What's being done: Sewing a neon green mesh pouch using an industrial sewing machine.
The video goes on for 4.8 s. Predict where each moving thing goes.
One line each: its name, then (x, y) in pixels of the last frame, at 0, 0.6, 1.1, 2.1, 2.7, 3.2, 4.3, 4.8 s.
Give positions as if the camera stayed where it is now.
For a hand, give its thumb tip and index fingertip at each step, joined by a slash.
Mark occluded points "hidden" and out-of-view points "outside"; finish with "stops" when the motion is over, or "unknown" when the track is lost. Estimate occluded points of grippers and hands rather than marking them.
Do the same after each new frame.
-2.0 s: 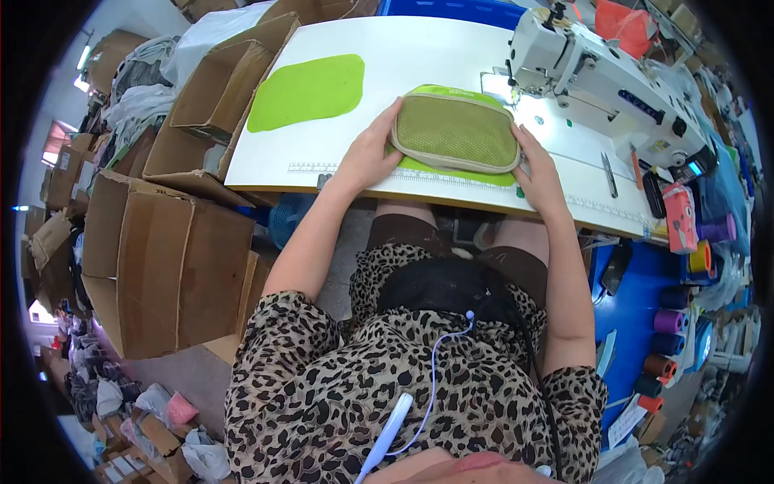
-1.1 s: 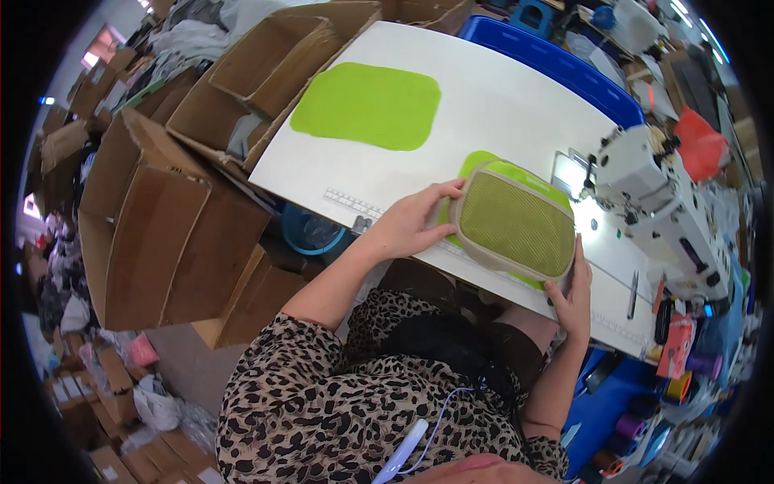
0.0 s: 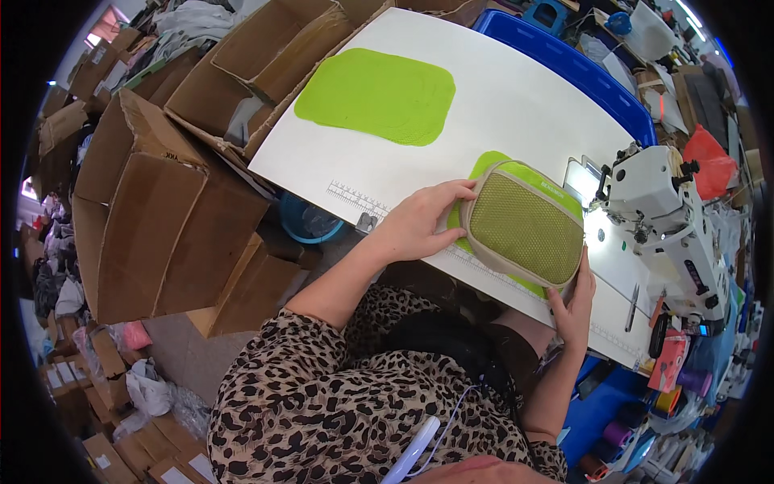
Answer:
green mesh zip pouch with beige trim: (524, 226) (523, 225) (516, 228) (514, 232) (513, 236) (509, 241) (510, 241) (520, 241)
left hand: (461, 233)/(473, 196) (448, 222)/(465, 191) (427, 217)/(446, 181) (434, 231)/(448, 186) (428, 232)/(440, 197) (517, 190)/(515, 166) (534, 198)/(531, 182) (474, 218)/(488, 155)
right hand: (549, 292)/(585, 248) (542, 287)/(580, 251) (527, 298)/(571, 262) (530, 296)/(564, 272) (530, 303)/(564, 278) (562, 223)/(571, 218) (561, 226)/(562, 226) (544, 280)/(578, 248)

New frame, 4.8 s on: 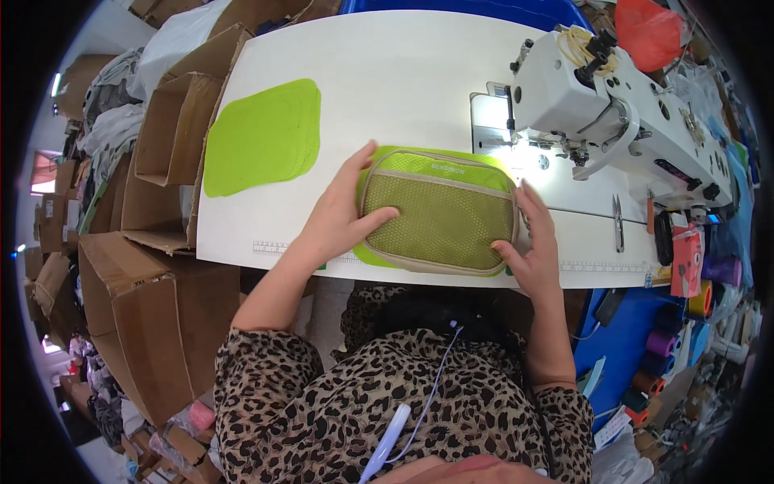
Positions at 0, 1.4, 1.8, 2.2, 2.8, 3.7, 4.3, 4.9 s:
green mesh zip pouch with beige trim: (439, 213) (439, 221) (443, 217) (442, 216) (429, 211) (434, 212) (426, 230) (466, 323)
left hand: (385, 210)/(371, 145) (373, 232)/(358, 207) (378, 229)/(364, 210) (374, 227)/(360, 213) (349, 218)/(341, 207) (354, 212)/(343, 195) (452, 209)/(458, 172) (415, 348)/(415, 311)
right hand: (487, 239)/(513, 191) (499, 267)/(524, 236) (516, 259)/(536, 229) (506, 259)/(528, 223) (491, 253)/(513, 224) (508, 247)/(519, 232) (511, 236)/(522, 213) (523, 332)/(519, 329)

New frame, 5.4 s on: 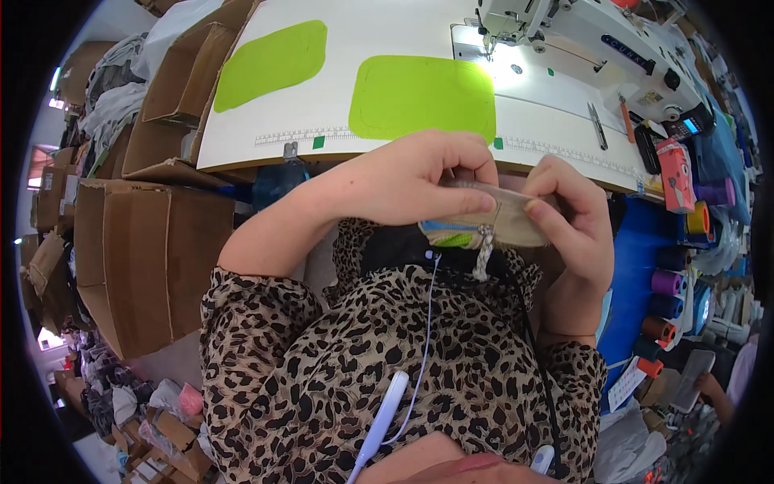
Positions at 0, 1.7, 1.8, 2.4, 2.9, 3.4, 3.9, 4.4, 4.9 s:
green mesh zip pouch with beige trim: (486, 219) (467, 181) (468, 181) (476, 182) (475, 180) (472, 182) (472, 178) (472, 185) (469, 174)
left hand: (485, 205)/(485, 196) (477, 168)/(483, 153) (477, 175)/(486, 152) (475, 152)/(476, 150) (476, 158)/(473, 156) (472, 154)/(474, 159) (459, 169)/(467, 157) (468, 164)/(464, 160) (475, 140)/(467, 147)
right hand: (524, 207)/(524, 204) (491, 161)/(490, 149) (493, 160)/(492, 149) (498, 153)/(494, 143) (493, 161)/(491, 146) (487, 175)/(486, 160) (491, 177)/(489, 168) (490, 172)/(488, 167) (496, 153)/(490, 156)

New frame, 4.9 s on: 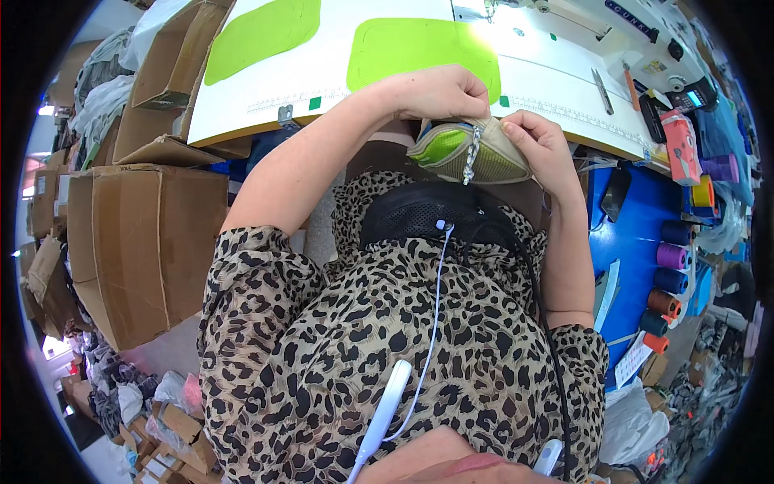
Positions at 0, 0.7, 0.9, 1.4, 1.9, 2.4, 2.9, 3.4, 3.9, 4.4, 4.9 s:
green mesh zip pouch with beige trim: (474, 151) (488, 108) (518, 108) (519, 110) (497, 101) (493, 102) (484, 101) (476, 98) stops
left hand: (479, 115)/(471, 123) (483, 27)/(489, 53) (414, 36)/(461, 49) (438, 92)/(446, 44) (413, 74)/(412, 40) (408, 75)/(410, 46) (399, 75)/(398, 47) (388, 69)/(393, 39) (391, 72)/(393, 35) (386, 67)/(392, 34) (388, 65)/(391, 30)
right hand: (502, 127)/(495, 131) (574, 97)/(549, 80) (592, 116)/(574, 94) (590, 123)/(572, 102) (575, 119)/(556, 101) (566, 116)/(548, 100) (562, 118)/(543, 100) (550, 117)/(530, 102) stops

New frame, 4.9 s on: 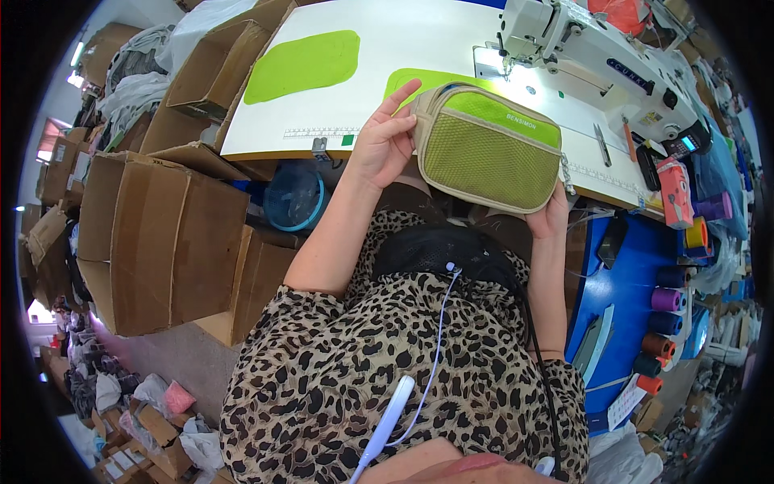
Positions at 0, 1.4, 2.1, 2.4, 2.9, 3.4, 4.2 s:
green mesh zip pouch with beige trim: (489, 150) (485, 176) (490, 211) (482, 211) (472, 220) (428, 209) (417, 150)
left hand: (412, 118)/(417, 84) (398, 111)/(398, 94) (477, 210)/(477, 196) (467, 212)/(470, 202) (460, 216)/(460, 210) (419, 194)/(421, 189) (470, 129)/(463, 123)
right hand: (553, 174)/(536, 158) (559, 169)/(547, 165) (502, 213)/(508, 207) (498, 216)/(502, 207) (490, 219)/(491, 214) (447, 207)/(442, 201) (481, 163)/(481, 151)

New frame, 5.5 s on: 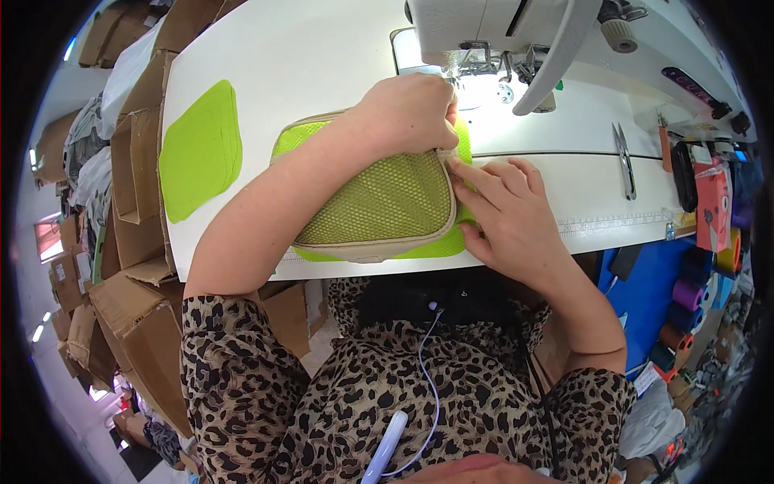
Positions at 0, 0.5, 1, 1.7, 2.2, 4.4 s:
green mesh zip pouch with beige trim: (375, 194) (377, 186) (369, 192) (365, 155) (380, 147) (342, 145)
neon green mesh fabric panel: (440, 244) (440, 244) (440, 243) (414, 201) (426, 188) hidden
left hand: (442, 138)/(431, 124) (442, 121)/(428, 96) (436, 129)/(418, 110) (426, 87)/(412, 73) (449, 80)/(455, 55) (436, 187)/(444, 134)
right hand: (470, 220)/(460, 180) (472, 206)/(460, 174) (469, 204)/(454, 179) (467, 160)/(447, 135) (481, 162)/(464, 135) (468, 162)/(476, 152)

